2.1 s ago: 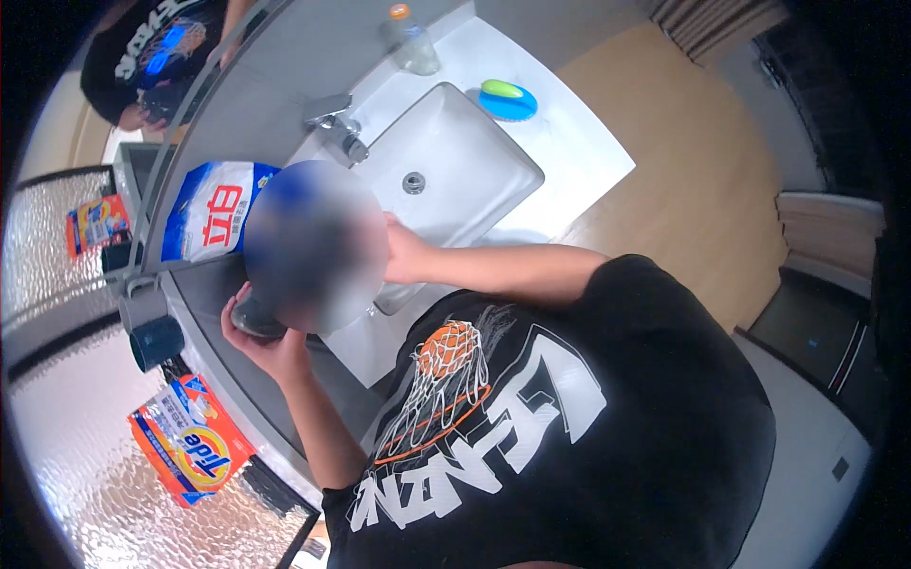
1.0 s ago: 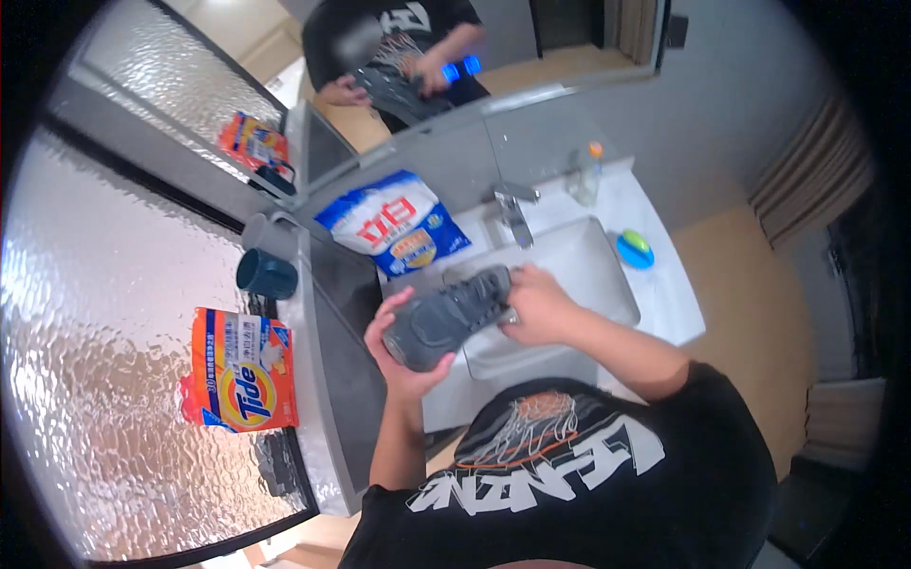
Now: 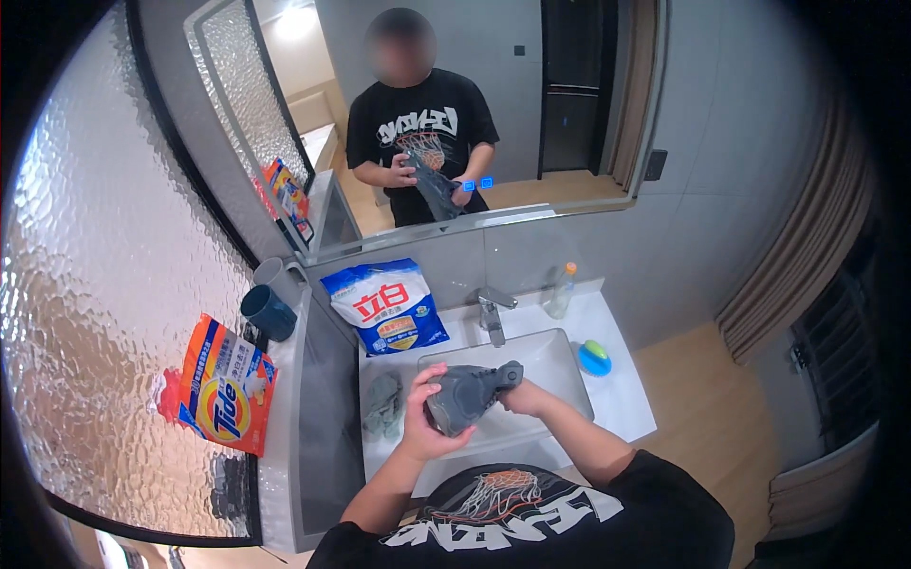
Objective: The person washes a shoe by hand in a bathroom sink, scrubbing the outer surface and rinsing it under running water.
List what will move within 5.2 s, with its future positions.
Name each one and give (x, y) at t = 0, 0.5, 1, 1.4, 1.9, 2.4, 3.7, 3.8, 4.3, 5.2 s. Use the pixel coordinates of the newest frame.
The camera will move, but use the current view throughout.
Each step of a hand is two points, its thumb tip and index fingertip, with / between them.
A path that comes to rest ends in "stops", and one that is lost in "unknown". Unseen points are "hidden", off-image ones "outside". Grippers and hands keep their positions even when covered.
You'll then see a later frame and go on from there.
dark grey sneaker: (468, 394) (475, 395) (447, 377) (436, 371) (430, 373) (434, 395) (432, 384) (444, 385) (454, 395) (457, 405)
left hand: (474, 426)/(440, 389) (484, 427)/(455, 388) (459, 405)/(409, 362) (380, 420)/(329, 354) (384, 423)/(335, 362) (427, 428)/(376, 382) (419, 415)/(375, 365) (437, 408)/(394, 367) (445, 412)/(406, 375) (446, 423)/(410, 392)
right hand: (499, 398)/(484, 393) (496, 388)/(480, 383) (500, 386)/(491, 381) (507, 410)/(506, 380) (482, 403)/(484, 373) (470, 416)/(465, 382) (479, 406)/(477, 375) (483, 411)/(484, 382) (486, 426)/(491, 405) (484, 429)/(493, 410)

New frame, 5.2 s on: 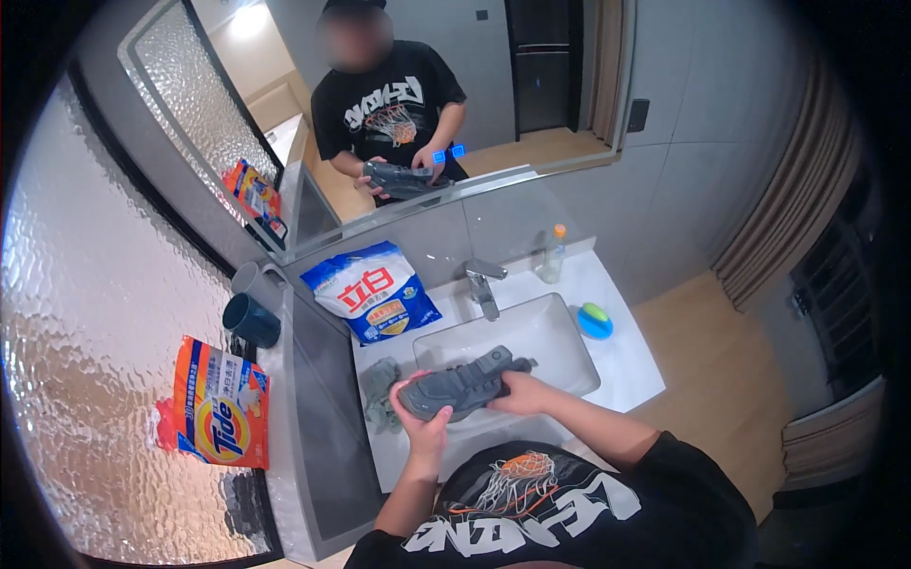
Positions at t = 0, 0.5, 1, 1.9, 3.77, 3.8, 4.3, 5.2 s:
dark grey sneaker: (458, 387) (466, 378) (464, 384) (476, 377) (516, 340) (515, 341) (478, 353) (474, 369)
left hand: (449, 409)/(407, 381) (444, 401)/(418, 386) (426, 395)/(420, 391) (421, 384)/(429, 379) (478, 351)/(488, 355) (476, 352)/(486, 357) (432, 360)/(442, 368) (424, 383)/(436, 393)
right hand: (489, 409)/(496, 387) (494, 377)/(505, 366) (509, 300)/(512, 312) (515, 347)/(526, 350) (539, 321)/(542, 323) (539, 322)/(541, 324) (518, 315)/(518, 322) (514, 323)/(515, 330)

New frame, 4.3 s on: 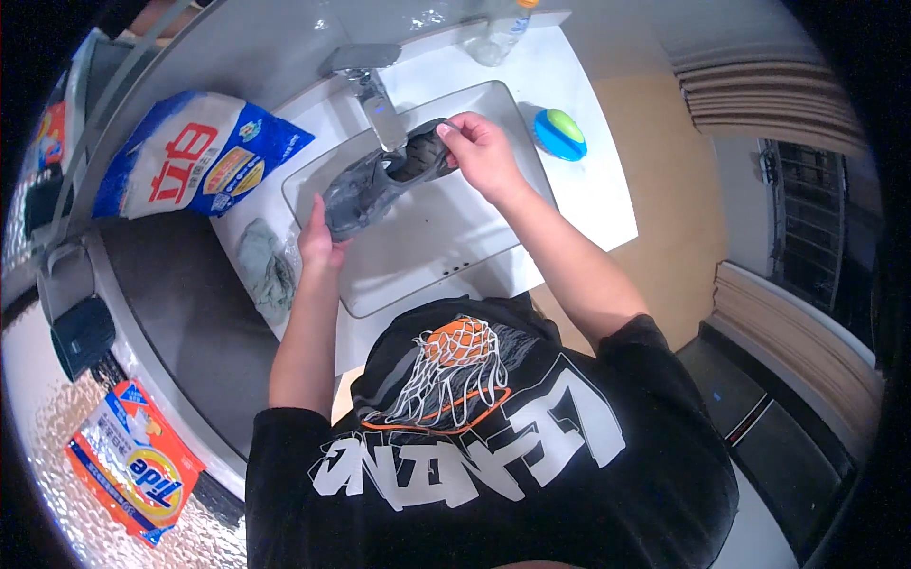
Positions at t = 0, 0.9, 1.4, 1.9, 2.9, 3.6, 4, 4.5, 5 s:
dark grey sneaker: (380, 181) (378, 203) (384, 214) (378, 230) (373, 234) (370, 239) (373, 238) (378, 228) (363, 222)
left hand: (317, 197)/(333, 199) (313, 238)/(333, 240) (309, 244)/(330, 242) (324, 251)/(335, 263) (323, 256)/(330, 268) (324, 260)/(335, 264) (326, 263)/(339, 264) (324, 274)/(359, 242) (337, 256)/(368, 240)
right hand: (441, 128)/(442, 136) (433, 129)/(434, 137) (450, 171)/(440, 170) (431, 214)/(428, 207) (416, 205)/(422, 196) (390, 237)/(393, 233) (396, 215)/(387, 210) (367, 217)/(357, 210) (377, 210)/(384, 202)

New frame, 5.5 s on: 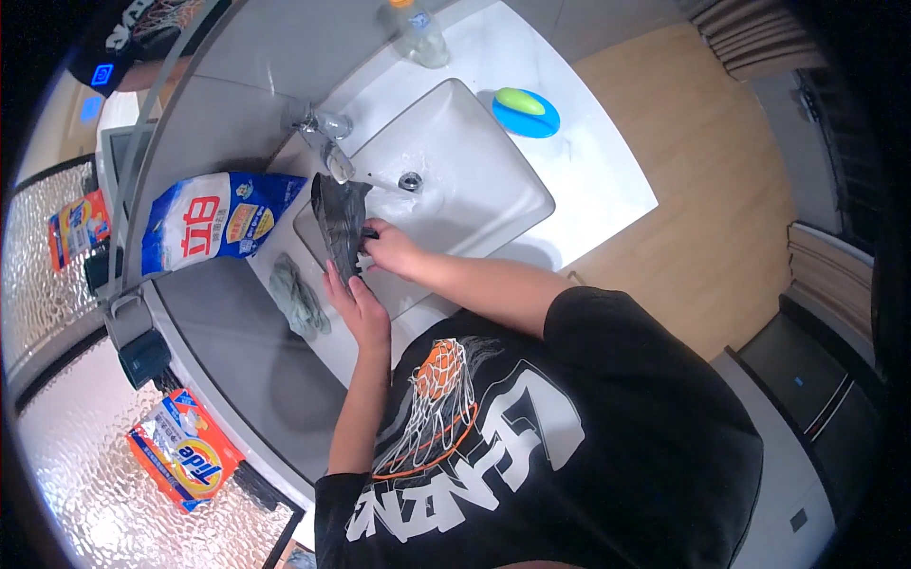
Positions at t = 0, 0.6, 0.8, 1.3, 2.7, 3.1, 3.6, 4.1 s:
dark grey sneaker: (342, 225) (338, 242) (358, 244) (388, 221) (400, 224) (399, 214) (398, 246) (381, 260)
left hand: (354, 281)/(331, 263) (344, 283)/(328, 270) (341, 277)/(355, 258) (361, 268)/(392, 243) (368, 248)/(404, 218) (372, 236)/(408, 206) (368, 270)/(413, 250) (345, 285)/(392, 265)
right hand: (362, 243)/(358, 229) (357, 248)/(355, 238) (367, 239)/(368, 222) (378, 252)/(379, 230) (347, 192)/(337, 118) (343, 174)/(356, 97) (402, 245)/(407, 212) (398, 260)/(394, 234)

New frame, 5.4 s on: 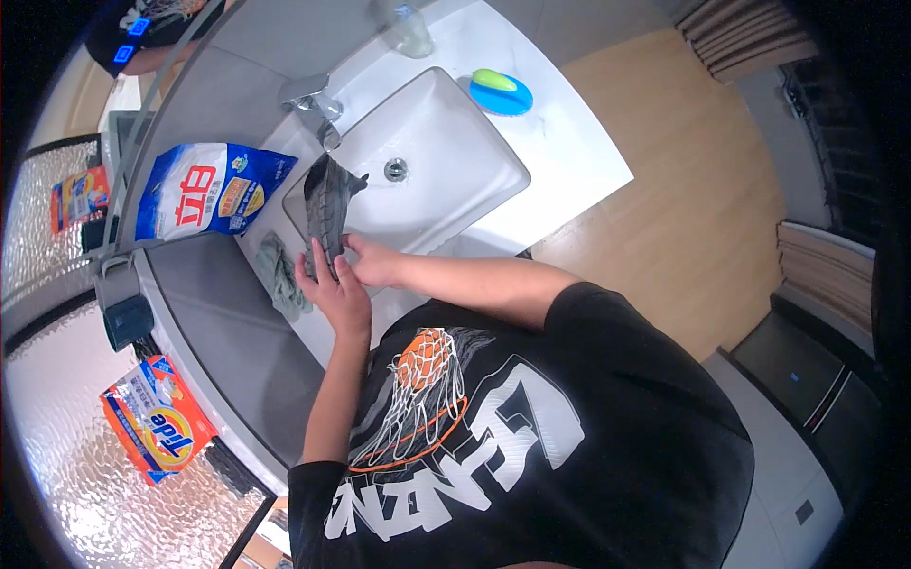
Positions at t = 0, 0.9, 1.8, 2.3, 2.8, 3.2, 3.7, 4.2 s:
dark grey sneaker: (327, 211) (322, 253) (332, 254) (337, 253) (317, 236) (309, 246) (298, 246) (296, 243)
left hand: (339, 260)/(314, 241) (292, 284)/(335, 257) (324, 309)/(356, 260) (323, 285)/(290, 240) (331, 289)/(275, 240) (321, 298)/(267, 255) (306, 311)/(247, 275) (272, 304)/(237, 265)
right hand: (332, 272)/(331, 244) (354, 290)/(326, 269) (340, 282)/(349, 269) (346, 211)/(351, 208) (338, 195)/(343, 184) (350, 183)/(358, 171) (351, 166)/(355, 158) (363, 173)/(362, 157)

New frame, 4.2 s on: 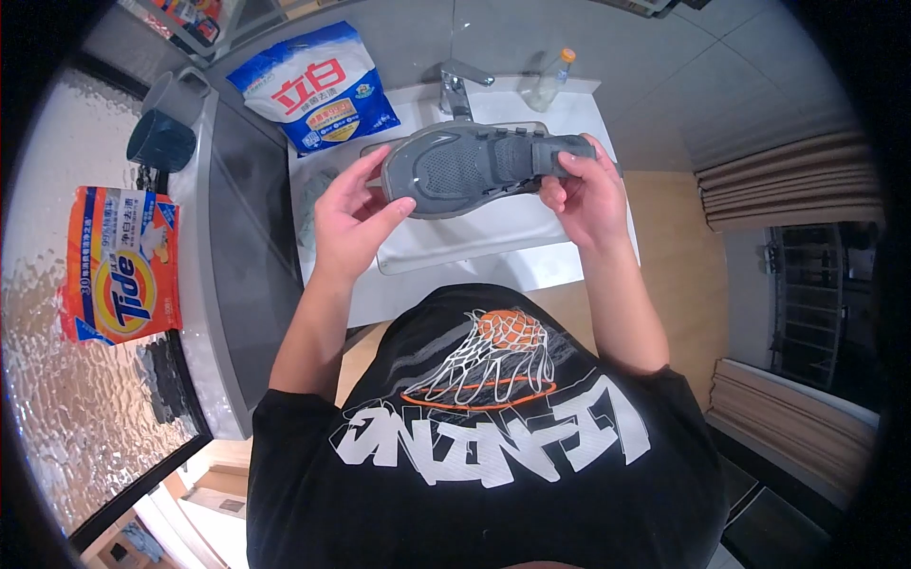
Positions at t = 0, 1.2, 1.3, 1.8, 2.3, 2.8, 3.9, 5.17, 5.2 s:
dark grey sneaker: (480, 166) (498, 178) (488, 178) (460, 213) (461, 222) (463, 221) (459, 232) (456, 199) (456, 196)
left hand: (407, 202)/(393, 150) (407, 208)/(411, 183) (413, 208)/(409, 180) (456, 233)/(454, 195) (450, 220)/(447, 214) (445, 230)/(449, 221) (442, 230)/(439, 227) (458, 210)/(439, 184) (459, 209)/(439, 183)
right hand: (566, 156)/(566, 148) (557, 194)/(550, 180) (548, 188)/(543, 177) (473, 204)/(478, 207) (475, 182)/(480, 199) (493, 71)/(484, 98) (469, 209)/(469, 197) (470, 207)/(473, 183) (470, 206)/(473, 182)

